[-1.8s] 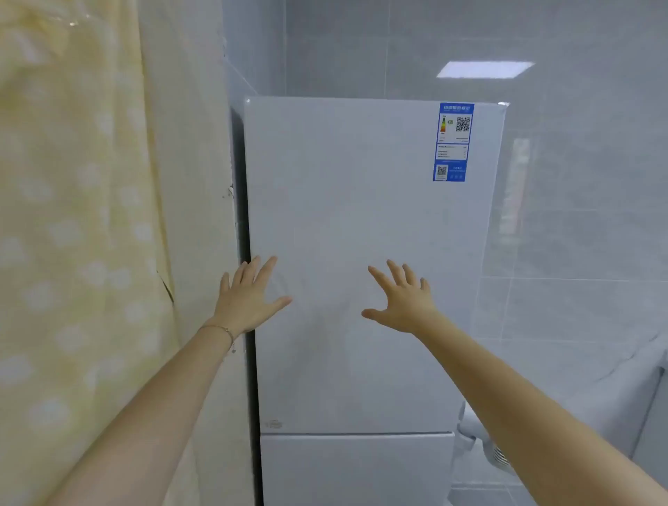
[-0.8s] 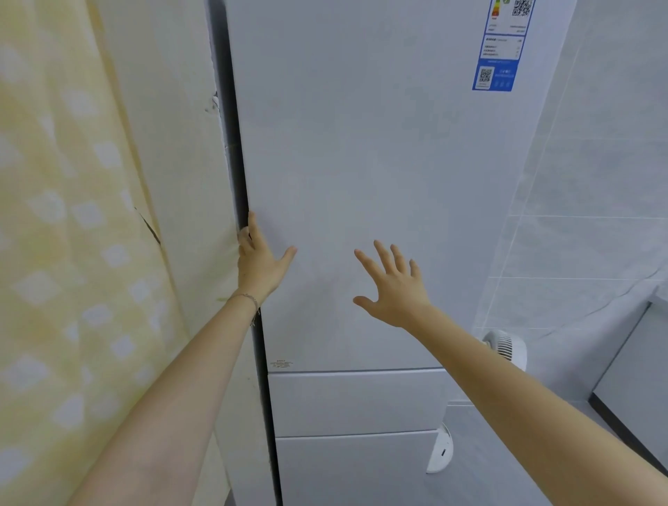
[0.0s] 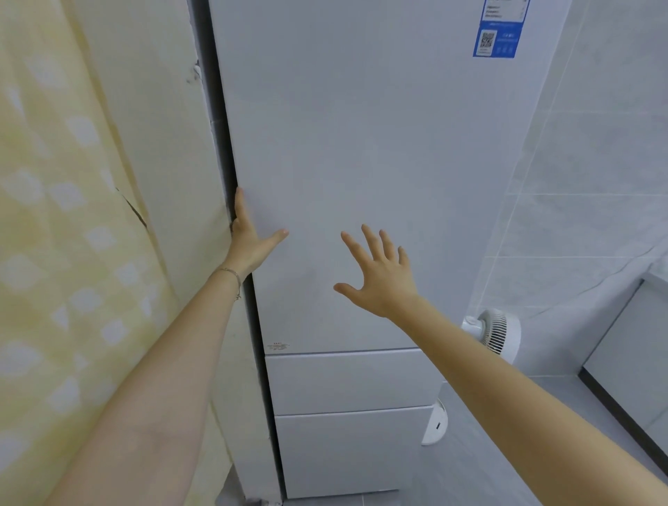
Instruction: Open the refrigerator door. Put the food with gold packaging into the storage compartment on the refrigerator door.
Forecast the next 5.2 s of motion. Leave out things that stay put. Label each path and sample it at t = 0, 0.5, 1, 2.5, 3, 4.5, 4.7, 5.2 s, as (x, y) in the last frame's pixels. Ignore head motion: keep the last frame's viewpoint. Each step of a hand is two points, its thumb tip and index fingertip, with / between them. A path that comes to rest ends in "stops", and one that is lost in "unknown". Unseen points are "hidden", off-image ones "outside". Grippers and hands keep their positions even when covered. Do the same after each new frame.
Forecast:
white upper refrigerator door: (371, 169) (376, 188) (474, 248) outside outside hidden hidden hidden
left hand: (285, 230)/(239, 189) (240, 233)/(227, 215) (356, 312)/(335, 287) outside outside unknown
right hand: (336, 281)/(346, 229) (310, 273)/(331, 209) (352, 409)/(398, 293) outside outside unknown

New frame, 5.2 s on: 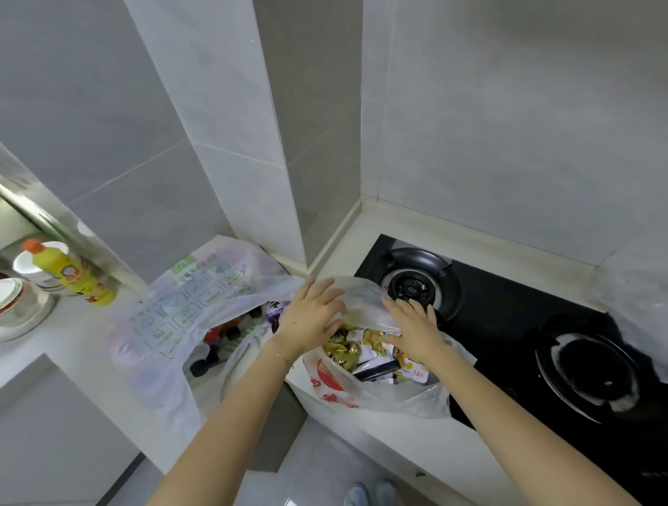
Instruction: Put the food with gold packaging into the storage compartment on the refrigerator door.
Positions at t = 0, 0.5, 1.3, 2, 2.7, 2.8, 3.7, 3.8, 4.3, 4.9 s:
clear plastic bag with red print: (376, 355) (381, 341) stops
small gold foil packet: (341, 349) (341, 349) (341, 349) (351, 329) (348, 312) (349, 304) (312, 335) (312, 339) (312, 341) (307, 355)
wide gold foil packet: hidden (340, 362) (340, 362) hidden hidden hidden (338, 340) (336, 340) (343, 353) (340, 349)
left hand: (337, 326)/(338, 316) (328, 305)/(333, 284) (332, 286)/(330, 290) (365, 317)/(364, 308) (354, 313)/(354, 289) (358, 305)/(358, 287) (326, 331)/(313, 330) (323, 335)/(311, 336) (321, 336)/(310, 329) (315, 351)/(302, 352)
right hand: (380, 333)/(385, 295) (394, 308)/(395, 290) (397, 287)/(404, 295) (380, 333)/(382, 311) (368, 330)/(372, 294) (362, 327)/(371, 288) (346, 342)/(348, 322) (345, 336)/(345, 321) (344, 366)/(343, 335) (344, 363)/(341, 345)

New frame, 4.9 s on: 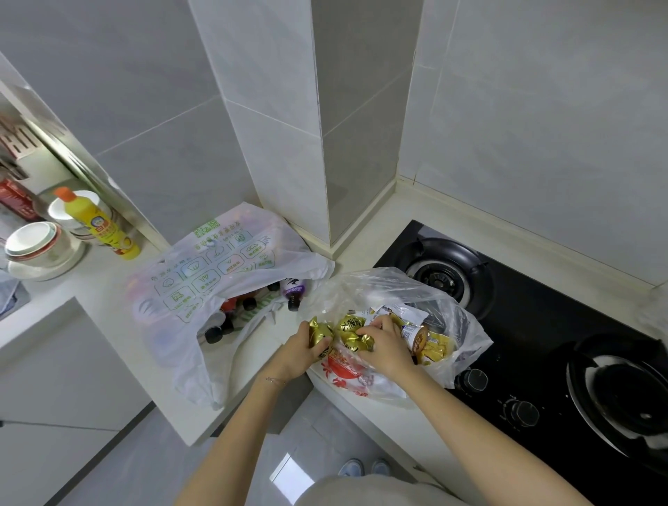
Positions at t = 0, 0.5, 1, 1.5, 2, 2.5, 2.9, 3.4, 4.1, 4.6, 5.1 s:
small gold foil packet: (319, 333) (317, 323) (321, 316) (287, 324) outside outside hidden hidden hidden hidden hidden
wide gold foil packet: (354, 333) (358, 328) (391, 304) (367, 317) (298, 428) outside hidden hidden hidden hidden hidden
left hand: (330, 336)/(316, 334) (327, 330)/(318, 314) (331, 327)/(325, 309) (297, 336)/(290, 321) outside unknown
right hand: (357, 351)/(356, 332) (363, 342)/(366, 338) (390, 312)/(394, 304) (364, 339)/(363, 321) (309, 476)/(296, 446) outside unknown

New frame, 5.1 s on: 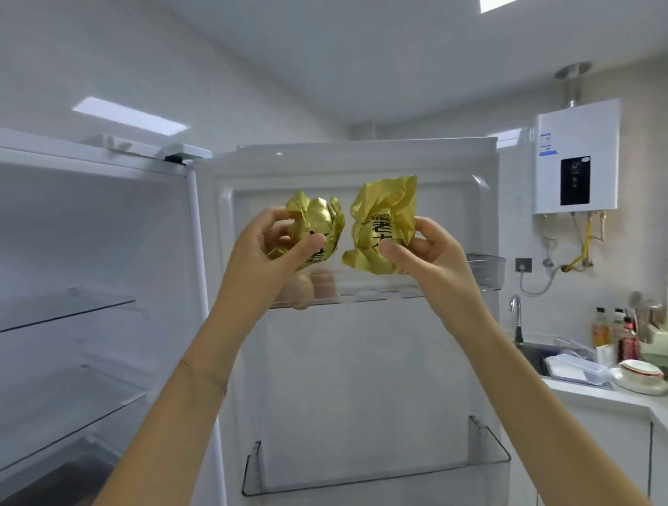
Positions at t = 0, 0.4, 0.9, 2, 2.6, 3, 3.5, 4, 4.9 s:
small gold foil packet: (313, 227) (342, 239) (344, 269) hidden hidden hidden hidden hidden hidden
wide gold foil packet: (382, 226) (387, 232) (388, 269) (399, 275) hidden hidden hidden hidden hidden
left hand: (329, 239)/(311, 220) (356, 239)/(348, 223) (361, 256)/(351, 255) outside outside outside outside outside outside
right hand: (380, 246)/(383, 228) (387, 245)/(388, 232) (388, 254)/(380, 247) outside outside outside outside outside outside

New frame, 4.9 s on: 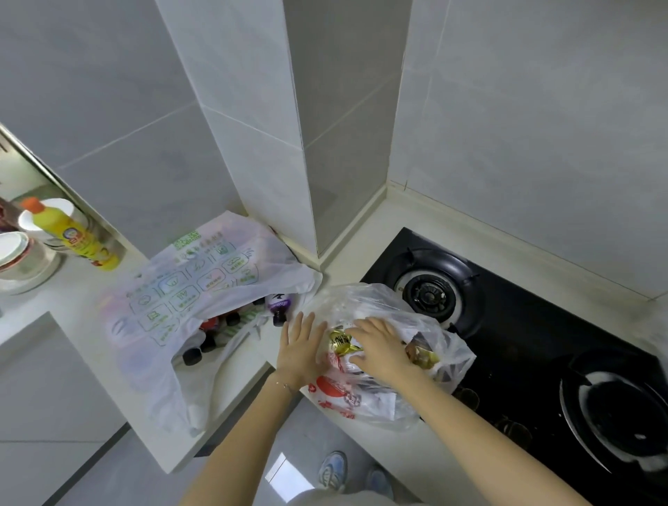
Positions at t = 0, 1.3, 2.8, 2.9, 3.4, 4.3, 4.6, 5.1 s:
gold foil packet: (342, 341) (365, 314) (349, 319) (349, 319) (313, 305) outside hidden hidden
small cup with brown-orange lid: hidden hidden (392, 368) (393, 363) (367, 326) outside hidden hidden
left hand: (328, 355)/(322, 316) (373, 317)/(354, 304) (359, 333)/(351, 305) (358, 331)/(350, 302) (312, 304)/(302, 284) outside unknown
right hand: (350, 353)/(344, 324) (360, 332)/(373, 305) (393, 364)/(400, 359) (388, 358)/(398, 349) (367, 319)/(379, 303) outside unknown

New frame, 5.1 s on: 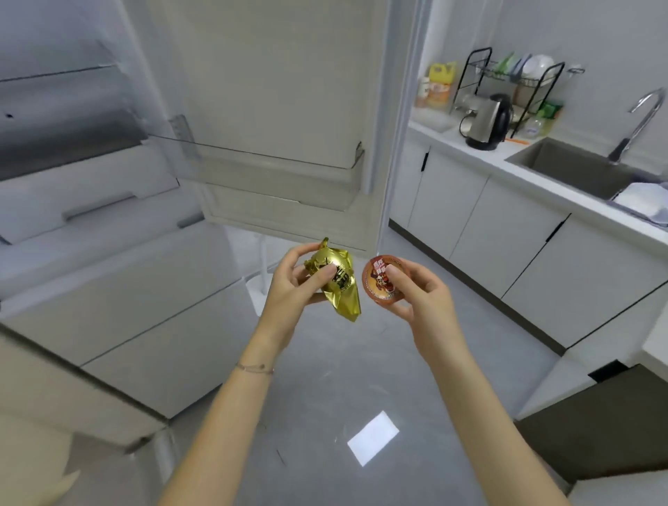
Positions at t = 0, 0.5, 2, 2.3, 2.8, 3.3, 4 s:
gold foil packet: (334, 276) (251, 157) outside outside outside stops
small cup with brown-orange lid: (384, 279) (305, 154) outside outside outside outside outside
left hand: (335, 267)/(327, 245) (242, 143)/(234, 115) outside outside outside outside outside
right hand: (387, 269)/(385, 264) (303, 137)/(305, 132) outside outside outside outside outside

